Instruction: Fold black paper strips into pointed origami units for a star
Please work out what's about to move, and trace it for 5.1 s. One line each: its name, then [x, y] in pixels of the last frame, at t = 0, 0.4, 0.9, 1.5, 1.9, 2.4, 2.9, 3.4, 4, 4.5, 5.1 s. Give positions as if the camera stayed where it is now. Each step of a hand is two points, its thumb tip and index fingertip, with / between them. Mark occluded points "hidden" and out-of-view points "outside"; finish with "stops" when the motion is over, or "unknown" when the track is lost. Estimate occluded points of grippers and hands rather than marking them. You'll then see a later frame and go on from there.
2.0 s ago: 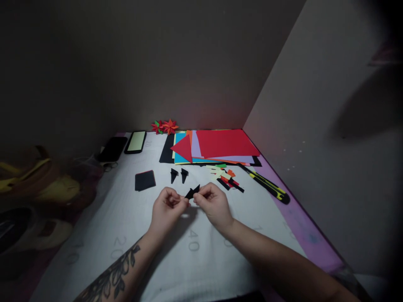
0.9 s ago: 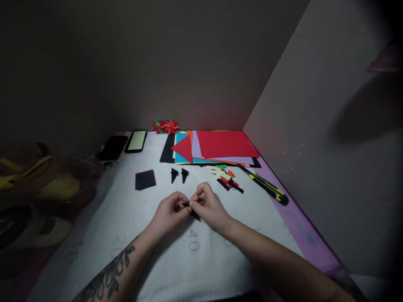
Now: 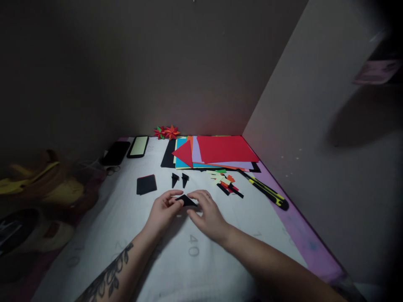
black pointed origami unit: [186, 201] [190, 201] [191, 203] [194, 210] [190, 199] [192, 205] [193, 210] [193, 212] [190, 211] [190, 209] [189, 212]
left hand: [185, 201]/[182, 193] [187, 203]/[190, 199] [185, 204]/[186, 197] [188, 207]/[190, 208] [182, 201]/[184, 201] [186, 207]/[190, 203] [190, 210]/[191, 208] [192, 212]/[192, 212] [189, 205]/[187, 210] [190, 214]/[190, 194] [188, 205]/[188, 211]
right hand: [192, 210]/[189, 199] [197, 202]/[192, 193] [195, 201]/[190, 201] [193, 201]/[194, 204] [193, 198]/[192, 199] [193, 203]/[193, 201] [195, 205]/[193, 208] [196, 208]/[196, 212] [193, 207]/[193, 203] [193, 207]/[196, 204] [193, 209]/[193, 207]

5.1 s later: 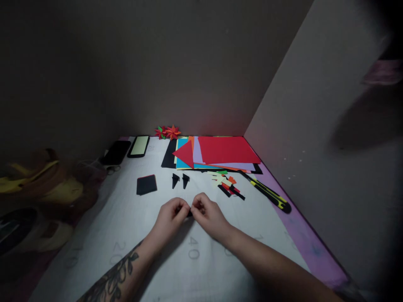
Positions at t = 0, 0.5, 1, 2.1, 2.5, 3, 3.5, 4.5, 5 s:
black pointed origami unit: [190, 213] [190, 209] [189, 201] [194, 179] stops
black paper square: [147, 185] [147, 185] [147, 185] [147, 185] [147, 185] [147, 185] [144, 187] [143, 184] [179, 180]
left hand: [188, 205]/[188, 212] [188, 206]/[186, 210] [190, 205]/[188, 210] [139, 191]/[144, 192] [135, 190]/[141, 190] [134, 188]/[137, 184] [125, 196]/[138, 188] [125, 193]/[135, 183] [153, 197]/[155, 194]
right hand: [193, 209]/[194, 208] [192, 206]/[193, 202] [194, 202]/[198, 198] [197, 176]/[194, 178] [196, 184]/[194, 186] [191, 189]/[193, 181] [143, 196]/[142, 186] [149, 187]/[145, 188] [184, 177]/[188, 172]

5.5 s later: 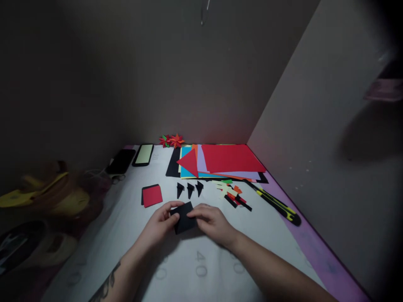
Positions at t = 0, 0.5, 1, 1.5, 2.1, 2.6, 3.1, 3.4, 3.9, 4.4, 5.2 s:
black paper square: [184, 217] [190, 213] [192, 217] [191, 217] [191, 219] [190, 212] [192, 216] [192, 216] [192, 219] [192, 215] [190, 209]
left hand: [183, 213]/[183, 204] [186, 216]/[184, 215] [186, 219]/[185, 224] [187, 221]/[186, 227] [185, 219]/[183, 225] [185, 216]/[180, 224] [184, 218]/[178, 225] [184, 218]/[178, 225] [183, 216]/[176, 224] [184, 214]/[175, 222] [188, 218]/[182, 209]
right hand: [198, 218]/[186, 217] [198, 212]/[201, 214] [198, 214]/[201, 218] [198, 214]/[201, 218] [196, 215]/[199, 214] [201, 209]/[208, 210] [202, 213]/[210, 216] [202, 215]/[211, 219] [202, 216]/[209, 219] [202, 214]/[208, 216] [191, 217]/[196, 222]

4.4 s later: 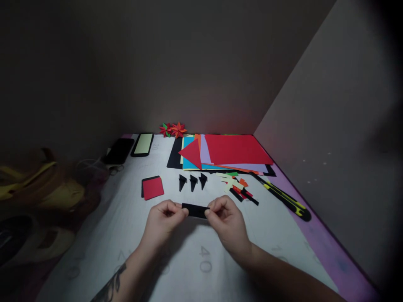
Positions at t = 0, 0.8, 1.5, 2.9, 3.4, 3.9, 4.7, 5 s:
black paper square: [195, 211] [194, 204] [191, 209] [194, 225] [178, 210] [184, 216] [195, 217] [196, 206]
left hand: [187, 209]/[177, 218] [191, 213]/[185, 203] [194, 223]/[193, 209] [194, 215]/[196, 224] [172, 197]/[170, 208] [177, 200]/[177, 211] [186, 204]/[183, 221] [190, 207]/[193, 208]
right hand: [207, 210]/[214, 212] [194, 212]/[199, 217] [197, 208]/[200, 214] [200, 218]/[198, 224] [204, 213]/[205, 220] [195, 225]/[191, 210] [205, 215]/[196, 210] [201, 207]/[201, 212]

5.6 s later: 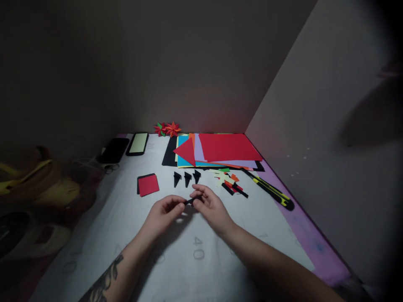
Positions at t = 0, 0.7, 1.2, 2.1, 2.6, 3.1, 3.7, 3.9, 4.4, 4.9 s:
black paper square: [191, 201] [192, 206] [182, 201] [187, 204] stops
left hand: [187, 205]/[186, 203] [183, 200]/[185, 203] [182, 210]/[180, 204] [182, 223]/[189, 218] [179, 226]/[188, 219] [179, 227]/[190, 215] [180, 227]/[189, 215] [178, 229]/[190, 215] [178, 229]/[189, 217] [176, 223]/[186, 216]
right hand: [193, 200]/[193, 188] [193, 205]/[191, 188] [187, 221]/[180, 207] [197, 212]/[194, 216] [195, 204]/[194, 209] [194, 204]/[193, 208] [194, 204]/[193, 207] [194, 203]/[193, 206] [195, 202]/[196, 199] [201, 215]/[186, 213]

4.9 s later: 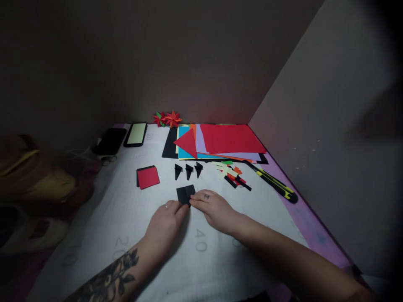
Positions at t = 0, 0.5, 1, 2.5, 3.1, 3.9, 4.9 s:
left hand: [177, 216]/[187, 208] [183, 205]/[185, 206] [182, 200]/[181, 206] [180, 200]/[180, 204] [180, 199]/[179, 204] [170, 203]/[179, 200] [183, 199]/[177, 198]
right hand: [202, 207]/[187, 205] [201, 208]/[187, 208] [200, 210]/[188, 210] [200, 215]/[185, 210] [200, 216]/[185, 209] [203, 211]/[191, 212] [206, 202]/[197, 193]

